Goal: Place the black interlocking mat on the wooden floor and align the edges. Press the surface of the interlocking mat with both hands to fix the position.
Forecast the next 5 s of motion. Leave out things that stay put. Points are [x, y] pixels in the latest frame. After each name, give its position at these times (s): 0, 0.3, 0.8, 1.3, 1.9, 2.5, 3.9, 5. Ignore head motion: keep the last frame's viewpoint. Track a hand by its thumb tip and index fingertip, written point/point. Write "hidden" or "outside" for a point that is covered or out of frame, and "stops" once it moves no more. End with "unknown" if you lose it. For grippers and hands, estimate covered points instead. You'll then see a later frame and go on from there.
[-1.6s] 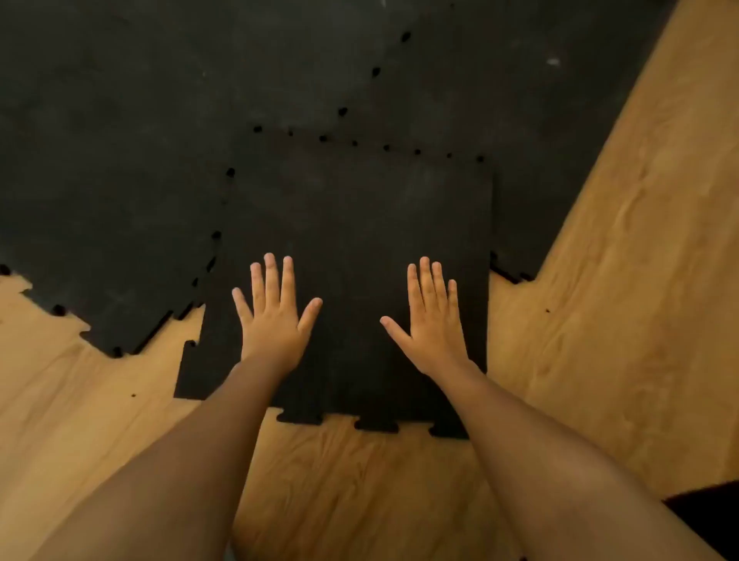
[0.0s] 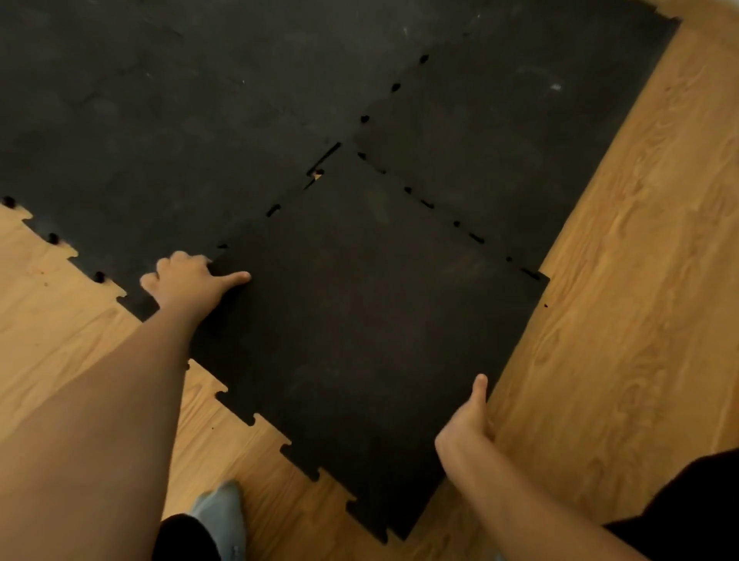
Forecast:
black interlocking mat tile: [364, 307] [367, 300] [355, 296] [359, 304] [358, 306] [363, 307] [363, 296] [357, 286]
left hand: [246, 272]/[205, 267] [248, 292]/[213, 285] [229, 285]/[199, 277] [220, 310]/[164, 298] [217, 317]/[168, 302] [252, 322]/[183, 298] [302, 260]/[258, 225] [276, 227]/[264, 199]

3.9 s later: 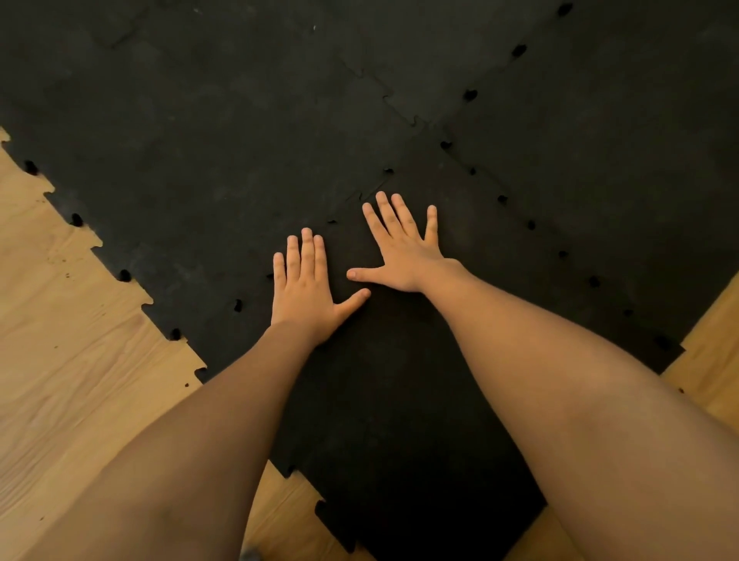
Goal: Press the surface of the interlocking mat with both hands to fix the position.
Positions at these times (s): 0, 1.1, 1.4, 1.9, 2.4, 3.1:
black interlocking mat tile: [435, 341] [429, 327] [433, 346] [427, 348] stops
left hand: [366, 288]/[315, 232] [337, 238]/[326, 198] [338, 238]/[330, 198] [418, 258]/[412, 215] [482, 319]/[462, 264] [492, 401]/[467, 327]
right hand: [346, 270]/[367, 200] [384, 171]/[422, 126] [441, 182]/[482, 133] [444, 205]/[481, 157] [502, 300]/[553, 240] [539, 351]/[625, 302]

